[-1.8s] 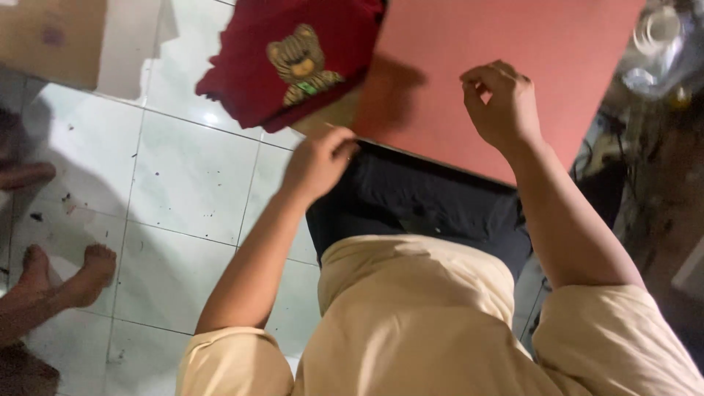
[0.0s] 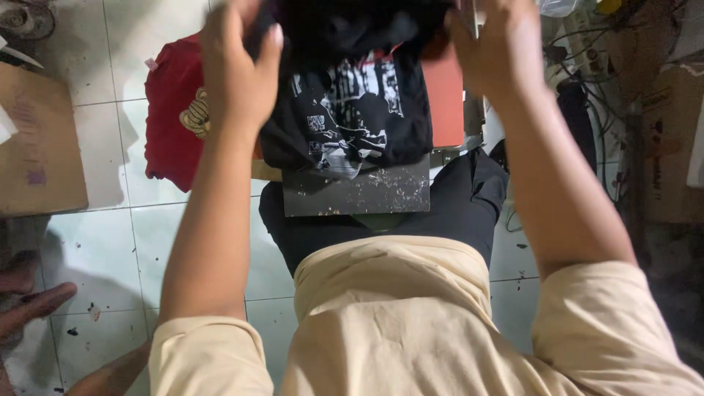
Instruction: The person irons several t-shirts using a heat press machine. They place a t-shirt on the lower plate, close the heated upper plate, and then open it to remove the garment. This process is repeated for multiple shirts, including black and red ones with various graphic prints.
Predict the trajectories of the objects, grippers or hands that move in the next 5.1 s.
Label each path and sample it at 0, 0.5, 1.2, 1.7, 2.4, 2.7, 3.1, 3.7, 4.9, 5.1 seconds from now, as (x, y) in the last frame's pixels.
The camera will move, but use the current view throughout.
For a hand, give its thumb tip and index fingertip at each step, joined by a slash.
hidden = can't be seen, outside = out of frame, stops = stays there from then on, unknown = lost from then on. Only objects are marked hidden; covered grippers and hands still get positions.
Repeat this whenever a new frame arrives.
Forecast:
black t-shirt with red and white graphic print: (347, 93) (349, 86) (353, 83) (350, 50) outside (364, 63) (362, 68) (197, 108) (198, 113) (204, 112)
left hand: (272, 32)/(254, 24) (276, 133)/(259, 131) (272, 97)/(270, 96) (166, 53)/(162, 62) outside (291, 140)/(284, 117) (282, 136)/(286, 129) (17, 135)/(13, 126) (220, 174)/(219, 173) (231, 159)/(216, 148)

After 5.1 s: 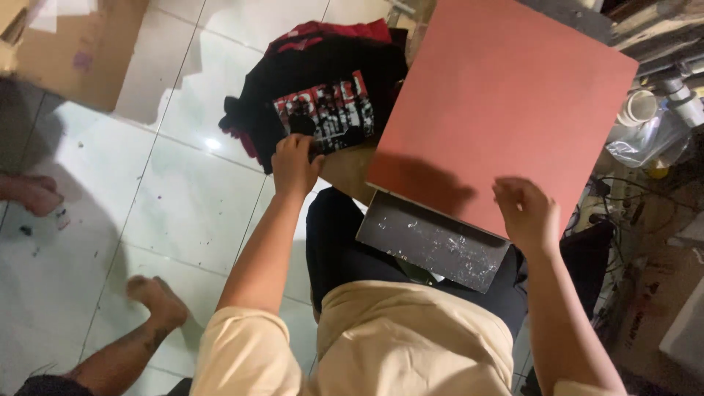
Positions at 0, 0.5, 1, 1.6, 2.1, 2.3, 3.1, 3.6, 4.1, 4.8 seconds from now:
left hand: (320, 156)/(310, 138) (322, 137)/(322, 117) (328, 131)/(325, 119) (348, 131)/(342, 121) (418, 162)/(413, 136) (393, 152)/(375, 127) (408, 174)/(379, 132) (406, 199)/(374, 148) (401, 189)/(372, 144) (407, 169)/(377, 124)
right hand: (496, 185)/(495, 179) (517, 215)/(514, 207) (521, 217)/(515, 209) (497, 192)/(494, 186) (510, 202)/(538, 185) (540, 219)/(573, 214) (543, 227)/(581, 215) (520, 250)/(563, 230) (526, 243)/(569, 223) (538, 222)/(559, 211)

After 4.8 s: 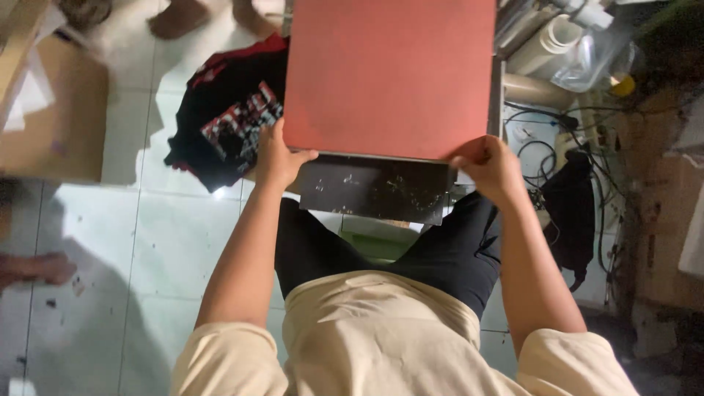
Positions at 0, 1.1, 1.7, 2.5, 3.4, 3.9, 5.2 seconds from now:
black t-shirt with red and white graphic print: (233, 119) (233, 119) (233, 119) (234, 112) (175, 106) (206, 99) (392, 102)
left hand: (317, 152)/(281, 121) (288, 127)/(285, 141) (291, 134)/(285, 145) (268, 151)/(254, 144) (163, 128)/(163, 115) (33, 65)/(44, 58) (304, 130)/(275, 115)
right hand: (455, 166)/(474, 150) (467, 144)/(473, 144) (466, 156)/(473, 152) (295, 131)/(290, 131) (208, 88)/(185, 74) (278, 79)/(278, 59) (465, 146)/(482, 141)

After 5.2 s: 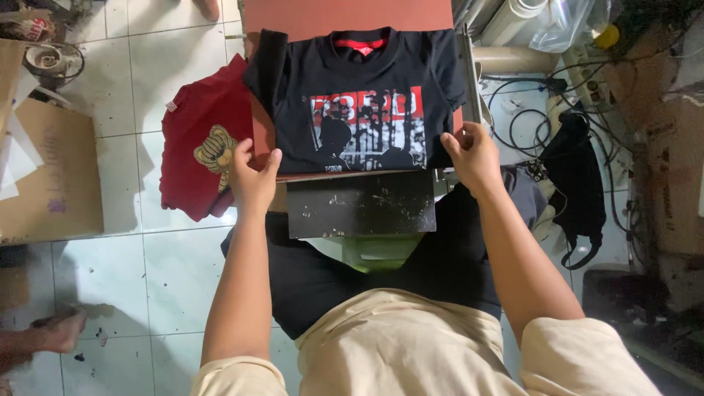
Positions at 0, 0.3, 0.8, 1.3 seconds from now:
left hand: (278, 151)/(248, 142) (282, 150)/(261, 153) (283, 161)/(259, 164) (284, 154)/(274, 154)
right hand: (445, 136)/(462, 127) (444, 136)/(457, 137) (444, 150)/(459, 150) (454, 142)/(459, 145)

